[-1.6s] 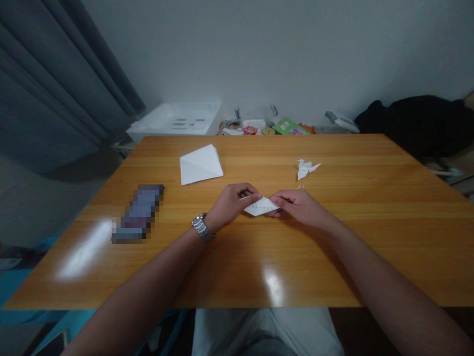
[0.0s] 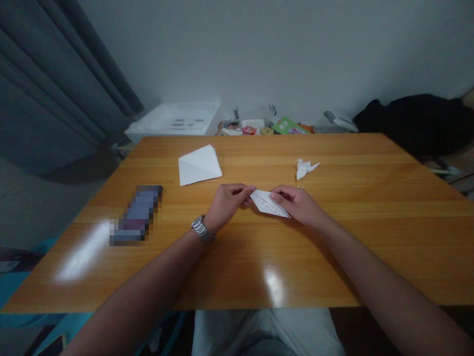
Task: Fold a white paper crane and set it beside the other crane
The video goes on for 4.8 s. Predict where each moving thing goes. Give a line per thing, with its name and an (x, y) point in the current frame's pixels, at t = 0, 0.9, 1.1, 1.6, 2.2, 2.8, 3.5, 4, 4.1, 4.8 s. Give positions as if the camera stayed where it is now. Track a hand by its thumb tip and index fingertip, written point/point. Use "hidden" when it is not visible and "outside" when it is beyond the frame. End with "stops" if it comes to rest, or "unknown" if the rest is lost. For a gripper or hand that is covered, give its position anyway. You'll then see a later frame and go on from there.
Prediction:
left hand: (257, 188)/(255, 198) (263, 210)/(269, 208) (261, 210)/(267, 206) (259, 207)/(261, 207) (263, 212)/(264, 207) (262, 210)/(263, 208) (262, 207)/(261, 208) (261, 204)/(260, 205) (261, 204)/(260, 204) (263, 211)/(266, 203)
right hand: (270, 196)/(267, 201) (269, 199)/(266, 199) (269, 199)/(267, 197) (268, 204)/(266, 207) (269, 207)/(267, 205) (267, 210)/(265, 210) (267, 207)/(266, 209) (267, 204)/(266, 205) (267, 203)/(267, 206) (269, 200)/(268, 202)

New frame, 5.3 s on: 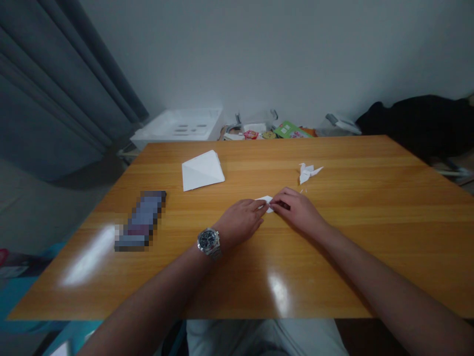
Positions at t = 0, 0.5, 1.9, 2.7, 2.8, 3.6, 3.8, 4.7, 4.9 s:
left hand: (263, 220)/(269, 208) (263, 220)/(267, 203) (264, 219)/(267, 202) (257, 209)/(261, 203) (259, 211)/(262, 204) (261, 215)/(262, 203) (261, 215)/(265, 201) (266, 217)/(269, 205) (267, 219)/(268, 206)
right hand: (272, 205)/(271, 206) (275, 214)/(264, 205) (276, 214)/(267, 201) stops

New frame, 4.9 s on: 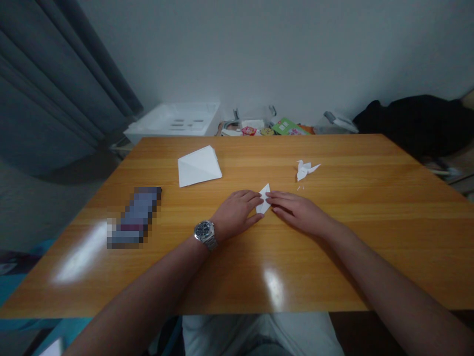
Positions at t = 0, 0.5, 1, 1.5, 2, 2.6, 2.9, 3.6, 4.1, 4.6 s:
left hand: (264, 215)/(265, 202) (260, 210)/(261, 203) (260, 211)/(265, 204) (264, 210)/(265, 206) (265, 211)/(265, 206) (263, 205)/(263, 206) (263, 208)/(261, 208) (261, 206)/(262, 201) (262, 204)/(263, 205) (264, 211)/(266, 201)
right hand: (276, 209)/(265, 202) (275, 211)/(266, 208) (270, 211)/(265, 212) (269, 212)/(264, 211) (270, 209)/(267, 212) (270, 206)/(267, 208) (270, 206)/(268, 208) (269, 205)/(267, 207) (269, 208)/(265, 210) (272, 212)/(263, 206)

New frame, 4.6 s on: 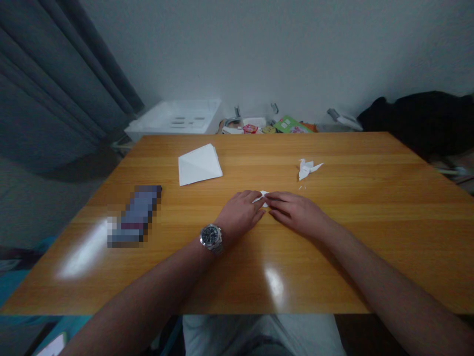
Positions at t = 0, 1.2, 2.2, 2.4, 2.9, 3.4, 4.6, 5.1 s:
left hand: (265, 211)/(267, 201) (261, 215)/(264, 200) (254, 223)/(257, 202) (256, 223)/(258, 201) (262, 209)/(262, 202) stops

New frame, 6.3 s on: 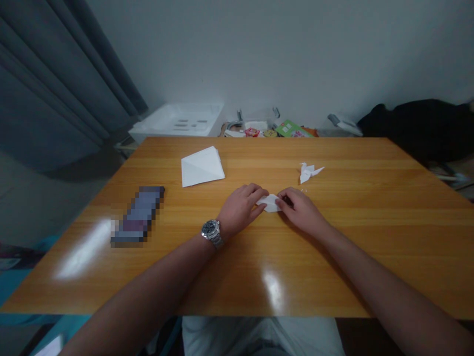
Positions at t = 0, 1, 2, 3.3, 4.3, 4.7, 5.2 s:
left hand: (266, 205)/(268, 198) (266, 208)/(267, 209) (268, 209)/(265, 210) (266, 207)/(267, 204) (267, 216)/(270, 208) stops
right hand: (277, 199)/(278, 202) (273, 215)/(271, 216) (275, 210)/(274, 212) (274, 208)/(272, 208) (274, 205)/(272, 206) stops

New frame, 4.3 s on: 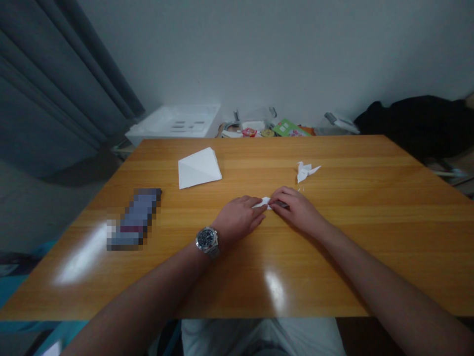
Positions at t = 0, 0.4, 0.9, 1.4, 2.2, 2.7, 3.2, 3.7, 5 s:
left hand: (265, 216)/(268, 208) (265, 219)/(267, 208) (264, 220)/(269, 207) (260, 218)/(267, 207) (257, 227)/(261, 209) (261, 222)/(261, 208) (264, 223)/(268, 206) (267, 219)/(264, 201) (264, 212)/(262, 209)
right hand: (272, 205)/(270, 207) (272, 204)/(270, 206) (270, 205)/(269, 204) (270, 204)/(267, 197) (275, 205)/(267, 198) (280, 204)/(268, 198) (278, 204)/(267, 199) (275, 208)/(268, 207) (270, 211)/(265, 212)

